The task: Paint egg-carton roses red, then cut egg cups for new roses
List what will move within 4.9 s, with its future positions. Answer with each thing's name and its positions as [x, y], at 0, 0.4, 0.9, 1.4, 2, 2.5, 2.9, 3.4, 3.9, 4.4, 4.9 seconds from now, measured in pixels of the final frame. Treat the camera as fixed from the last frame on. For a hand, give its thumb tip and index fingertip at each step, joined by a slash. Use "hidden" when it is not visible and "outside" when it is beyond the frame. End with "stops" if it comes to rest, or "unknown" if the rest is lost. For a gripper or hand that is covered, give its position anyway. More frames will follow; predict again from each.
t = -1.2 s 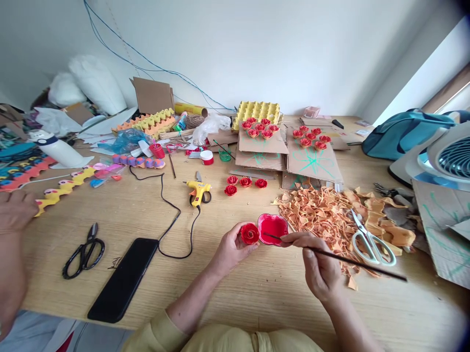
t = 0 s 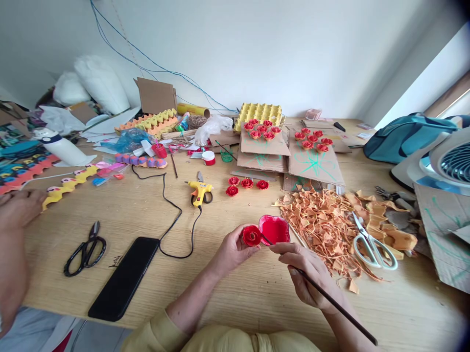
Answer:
long dark paintbrush: [314, 286] [323, 282] [325, 275] [329, 261] [321, 241] [311, 239] [318, 236] [337, 265] [325, 282] stops
right hand: [288, 269]/[278, 265] [294, 266]/[284, 262] [295, 264]/[285, 260] [298, 253]/[288, 249] [301, 239]/[293, 234] [295, 241]/[285, 240] [299, 239]/[288, 238] [305, 255]/[296, 253] [294, 267]/[282, 263] stops

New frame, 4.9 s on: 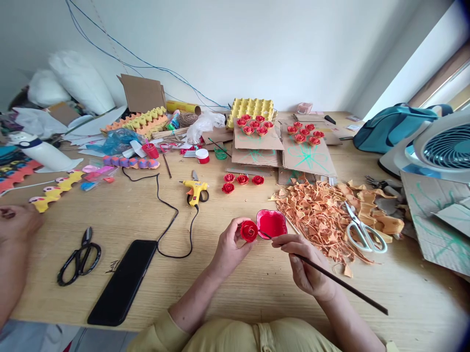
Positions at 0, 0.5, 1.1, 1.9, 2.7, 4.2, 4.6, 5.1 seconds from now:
red egg-carton rose: [248, 231] [246, 229] [245, 228] [196, 193] [246, 188] [249, 190] stops
long dark paintbrush: [320, 270] [323, 283] [328, 265] [365, 254] [353, 255] [342, 251] stops
left hand: [256, 240]/[250, 222] [259, 239]/[248, 222] [258, 239]/[249, 224] [211, 201]/[200, 185] [247, 198]/[246, 186] [243, 194]/[244, 188] [247, 191]/[246, 186] [255, 195]/[250, 185]
right hand: [292, 257]/[280, 253] [290, 267]/[277, 262] [297, 255]/[287, 251] [336, 245]/[330, 243] [325, 243]/[317, 241] [323, 244]/[313, 240] [320, 242]/[311, 238] [328, 245]/[319, 242]

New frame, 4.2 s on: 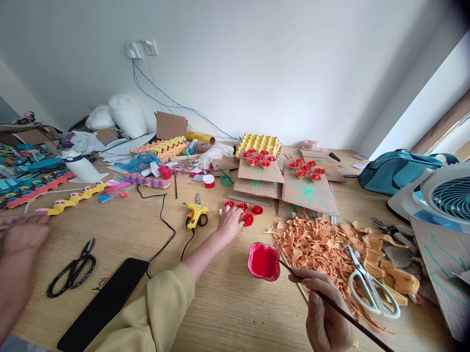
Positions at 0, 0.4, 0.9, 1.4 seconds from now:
left hand: [242, 222]/[243, 217] [246, 220]/[245, 214] [254, 225]/[250, 215] [245, 222]/[245, 209]

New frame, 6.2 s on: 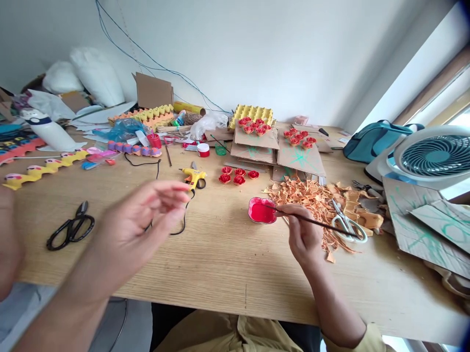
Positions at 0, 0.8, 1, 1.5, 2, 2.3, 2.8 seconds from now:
long dark paintbrush: [312, 221] [273, 244] [266, 238] [301, 216] [315, 218] [321, 219] [321, 222]
right hand: [292, 217]/[284, 212] [268, 238]/[255, 227] [278, 231]/[266, 218] [301, 231]/[298, 242] unknown

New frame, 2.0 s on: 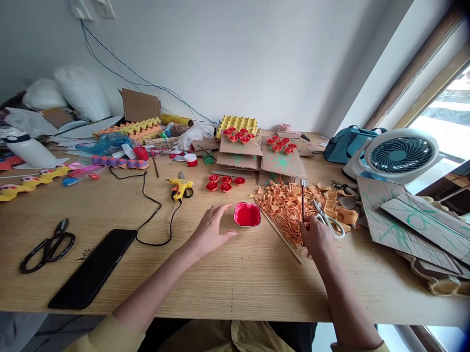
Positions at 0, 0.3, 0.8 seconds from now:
left hand: [233, 232]/[233, 207] [252, 234]/[255, 197] [249, 230]/[255, 200]

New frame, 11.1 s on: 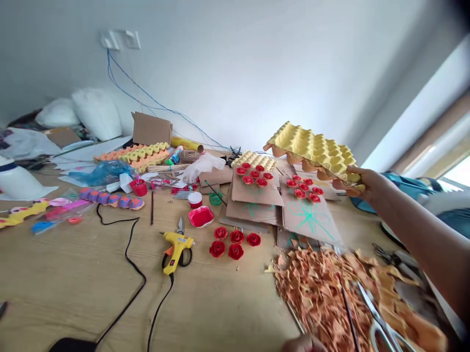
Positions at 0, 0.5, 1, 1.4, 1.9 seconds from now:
yellow egg tray: [312, 152] outside outside outside outside
orange egg tray: [308, 167] [331, 250] outside outside outside

